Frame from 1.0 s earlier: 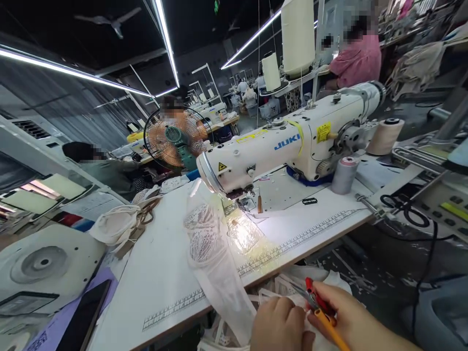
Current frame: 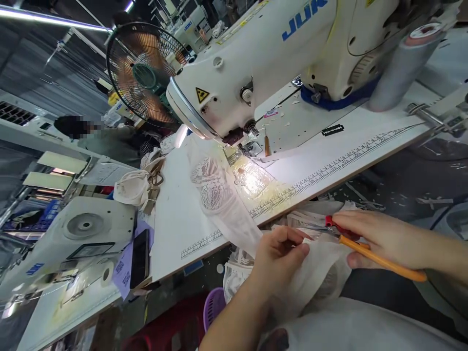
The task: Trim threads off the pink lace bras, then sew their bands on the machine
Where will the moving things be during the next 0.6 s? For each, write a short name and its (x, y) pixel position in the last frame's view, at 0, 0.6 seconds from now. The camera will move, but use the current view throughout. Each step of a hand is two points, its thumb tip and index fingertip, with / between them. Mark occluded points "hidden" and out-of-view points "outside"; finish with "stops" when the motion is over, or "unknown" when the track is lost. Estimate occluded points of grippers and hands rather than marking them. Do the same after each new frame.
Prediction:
left hand: (315, 247)/(304, 251) (305, 242)/(292, 245)
right hand: (334, 261)/(353, 241) (336, 260)/(348, 250)

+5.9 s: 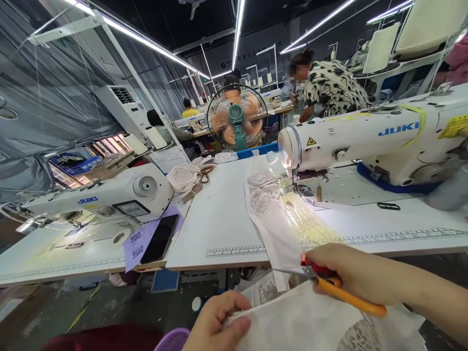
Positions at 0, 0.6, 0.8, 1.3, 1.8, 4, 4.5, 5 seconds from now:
scissors with red and orange handles: (323, 279) (303, 263) (300, 256) (294, 252) (290, 255) hidden (319, 293) (329, 258)
pale pink lace bra: (314, 324) (331, 326) (332, 322) (335, 320) (337, 320) (306, 333) (305, 334) (318, 328)
right hand: (323, 286)/(332, 287) (300, 280)/(311, 271) (302, 274)/(310, 268) (300, 263)/(304, 257) (297, 261)/(300, 258) unknown

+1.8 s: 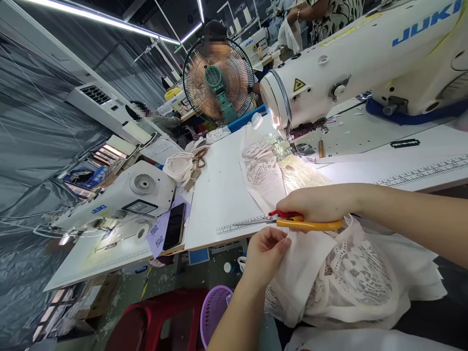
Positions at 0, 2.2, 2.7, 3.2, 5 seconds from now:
scissors with red and orange handles: (288, 221) hidden (319, 251) (324, 220) (370, 269)
pale pink lace bra: (338, 273) (307, 288) (307, 290) (318, 284) (335, 300)
left hand: (296, 241)/(284, 244) (275, 238)/(272, 242) (275, 238)/(272, 243) (283, 245)/(279, 248) (298, 272)/(304, 267)

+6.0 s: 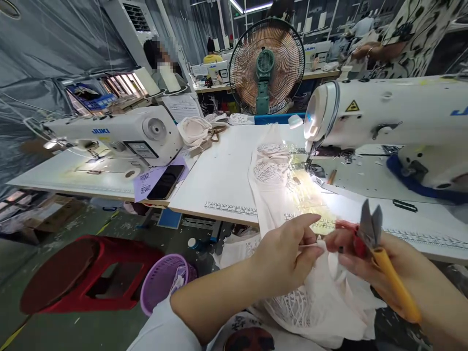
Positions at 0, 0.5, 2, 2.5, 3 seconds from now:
scissors with red and orange handles: (355, 261) (369, 248) (328, 211) (344, 208) (344, 208)
pale pink lace bra: (311, 297) (305, 297) (294, 272) (297, 265) (296, 278)
left hand: (318, 251)/(323, 218) (321, 250)/(312, 253) (287, 219)/(279, 229) (265, 206)/(257, 213) (255, 219)/(251, 220)

